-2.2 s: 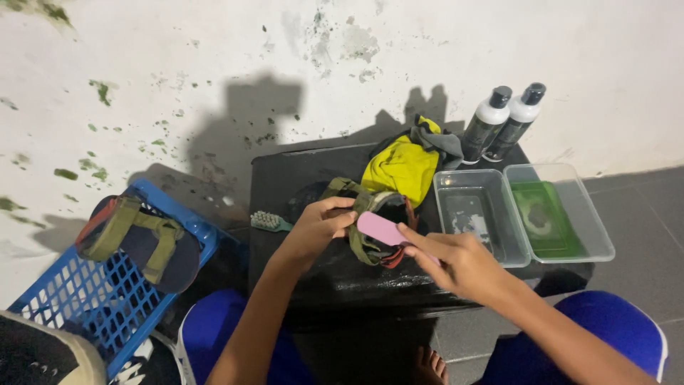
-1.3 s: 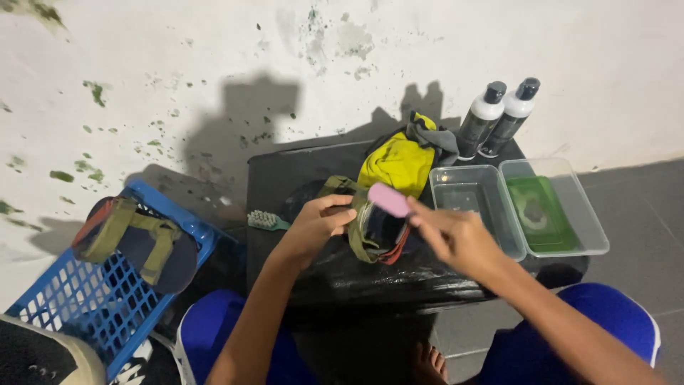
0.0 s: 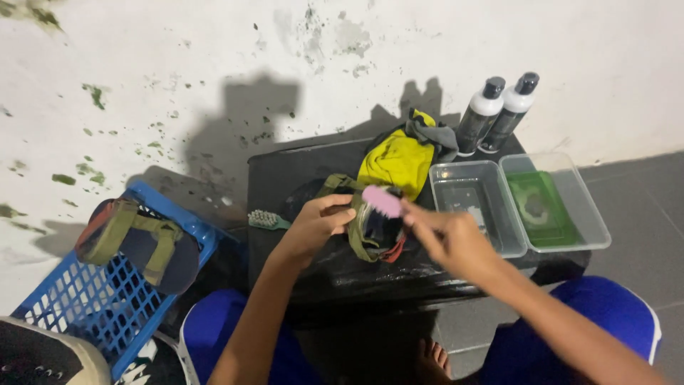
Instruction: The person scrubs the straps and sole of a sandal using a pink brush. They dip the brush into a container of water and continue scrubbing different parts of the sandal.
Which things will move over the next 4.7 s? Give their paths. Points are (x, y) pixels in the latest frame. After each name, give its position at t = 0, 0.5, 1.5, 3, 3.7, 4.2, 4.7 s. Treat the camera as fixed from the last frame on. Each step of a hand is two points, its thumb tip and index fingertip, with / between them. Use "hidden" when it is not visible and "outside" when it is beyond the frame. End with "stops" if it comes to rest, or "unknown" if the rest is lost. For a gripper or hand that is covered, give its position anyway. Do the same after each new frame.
pink scrubbing brush: (397, 209) (414, 195) (481, 200) (415, 193) (397, 204) (406, 195) (395, 208)
right hand: (411, 223)/(397, 208) (428, 209)/(422, 201) (489, 208)/(493, 204) (428, 207)/(421, 195) (415, 217)/(406, 205) (419, 210)/(409, 195) (409, 224)/(402, 215)

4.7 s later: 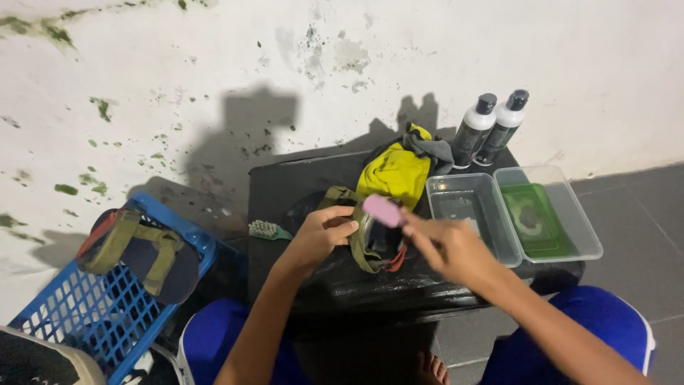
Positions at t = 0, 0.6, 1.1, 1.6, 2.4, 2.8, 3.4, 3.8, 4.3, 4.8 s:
pink scrubbing brush: (397, 218) (406, 204) (398, 224) (395, 227) (407, 211) (412, 205) (407, 205) (400, 212) (464, 184) (440, 207)
left hand: (361, 221)/(353, 208) (361, 219)/(355, 206) (367, 224)/(360, 210) (365, 222)/(360, 211) (367, 224)/(358, 211) (364, 229)/(356, 213) (365, 237)/(358, 219) (363, 239)/(358, 222) (365, 228)/(360, 213) (369, 244)/(363, 202)
right hand: (410, 233)/(404, 225) (420, 217)/(412, 202) (413, 240)/(403, 231) (412, 240)/(401, 229) (421, 223)/(410, 213) (426, 216)/(415, 201) (423, 219)/(414, 206) (411, 226)/(402, 218) (474, 194)/(472, 187) (460, 222)/(450, 217)

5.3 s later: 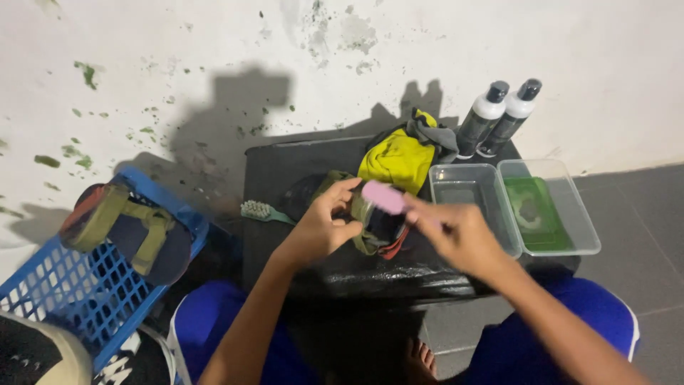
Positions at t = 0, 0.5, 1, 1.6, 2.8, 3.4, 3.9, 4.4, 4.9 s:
pink scrubbing brush: (401, 205) (393, 204) (382, 227) (382, 223) (382, 217) (380, 223) (392, 199) (383, 213) (391, 215)
left hand: (365, 230)/(364, 182) (364, 230)/(367, 185) (359, 235)/(366, 189) (362, 236)/(359, 184) (369, 235)/(350, 184) (369, 234)/(352, 185) (371, 234)/(349, 180) (371, 231)/(345, 176) (369, 234)/(343, 177)
right hand: (415, 219)/(402, 204) (408, 214)/(398, 199) (397, 239)/(384, 223) (395, 235)/(383, 221) (395, 231)/(385, 216) (393, 237)/(381, 220) (404, 214)/(395, 204) (399, 223)/(388, 215) (402, 229)/(401, 234)

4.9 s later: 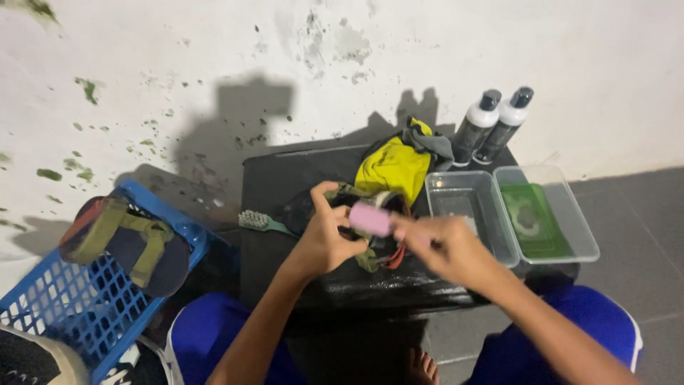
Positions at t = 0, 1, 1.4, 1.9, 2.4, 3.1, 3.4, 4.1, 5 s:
pink scrubbing brush: (387, 225) (391, 221) (395, 211) (391, 222) (389, 228) (388, 226) (393, 219) (390, 216) (477, 196)
left hand: (366, 243)/(340, 187) (371, 244)/(344, 188) (369, 243)/(348, 189) (367, 248)/(369, 200) (367, 246)/(359, 186) (367, 242)/(350, 205) (370, 243)/(348, 203) (366, 242)/(345, 195) (346, 242)/(351, 184)
right hand: (398, 238)/(397, 244) (407, 234)/(395, 219) (408, 222)/(396, 206) (407, 233)/(394, 221) (406, 237)/(390, 221) (405, 236)/(393, 224) (405, 228)/(396, 221) (404, 226)/(393, 212) (484, 209)/(483, 191)

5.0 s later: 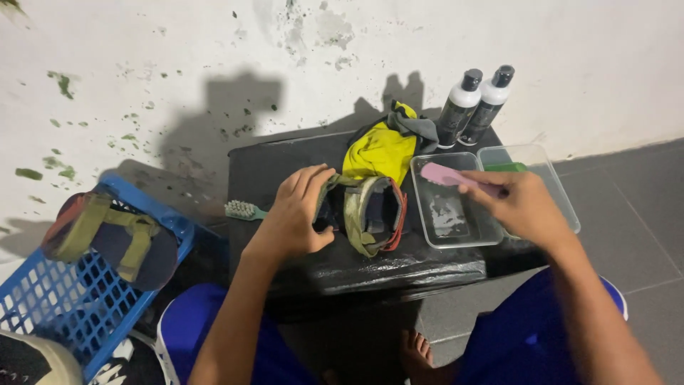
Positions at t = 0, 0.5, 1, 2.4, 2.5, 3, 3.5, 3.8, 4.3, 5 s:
pink scrubbing brush: (460, 180) (472, 200) (478, 204) (390, 229) (389, 232) (386, 231) (396, 216) (396, 220) (387, 232) (383, 225)
left hand: (330, 230)/(333, 171) (368, 259)/(375, 179) (379, 257)/(373, 174) (370, 264)/(371, 186) (370, 264)/(371, 185) (370, 262)/(371, 184) stops
right hand: (466, 192)/(465, 175) (478, 211)/(473, 199) (484, 214)/(483, 202) (399, 239)/(391, 229) (400, 241)/(392, 231) (394, 239)/(386, 229) (404, 224)/(398, 217) (402, 231)/(398, 222) (395, 250)/(398, 229) (391, 244)/(386, 227)

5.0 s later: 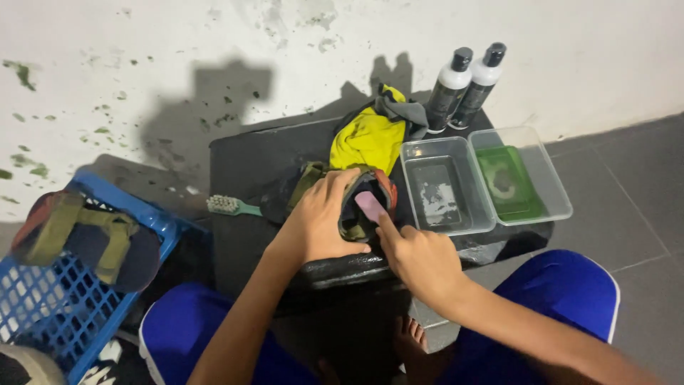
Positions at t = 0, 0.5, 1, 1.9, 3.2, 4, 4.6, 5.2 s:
pink scrubbing brush: (377, 214) (385, 228) (389, 226) (380, 209) (385, 225) (383, 227) (372, 206) (388, 203)
left hand: (364, 250)/(359, 169) (362, 244)/(362, 169) (374, 244)/(368, 169) (367, 247)/(361, 168) (367, 245)/(362, 168) (368, 244)/(361, 168) (366, 246)/(362, 165) (388, 247)/(364, 165)
right hand: (386, 234)/(380, 216) (394, 250)/(386, 215) (400, 246)/(391, 214) (388, 233)/(392, 207) (391, 245)/(399, 226) (390, 249)/(396, 223) (385, 228)/(380, 208) (402, 217)/(401, 213)

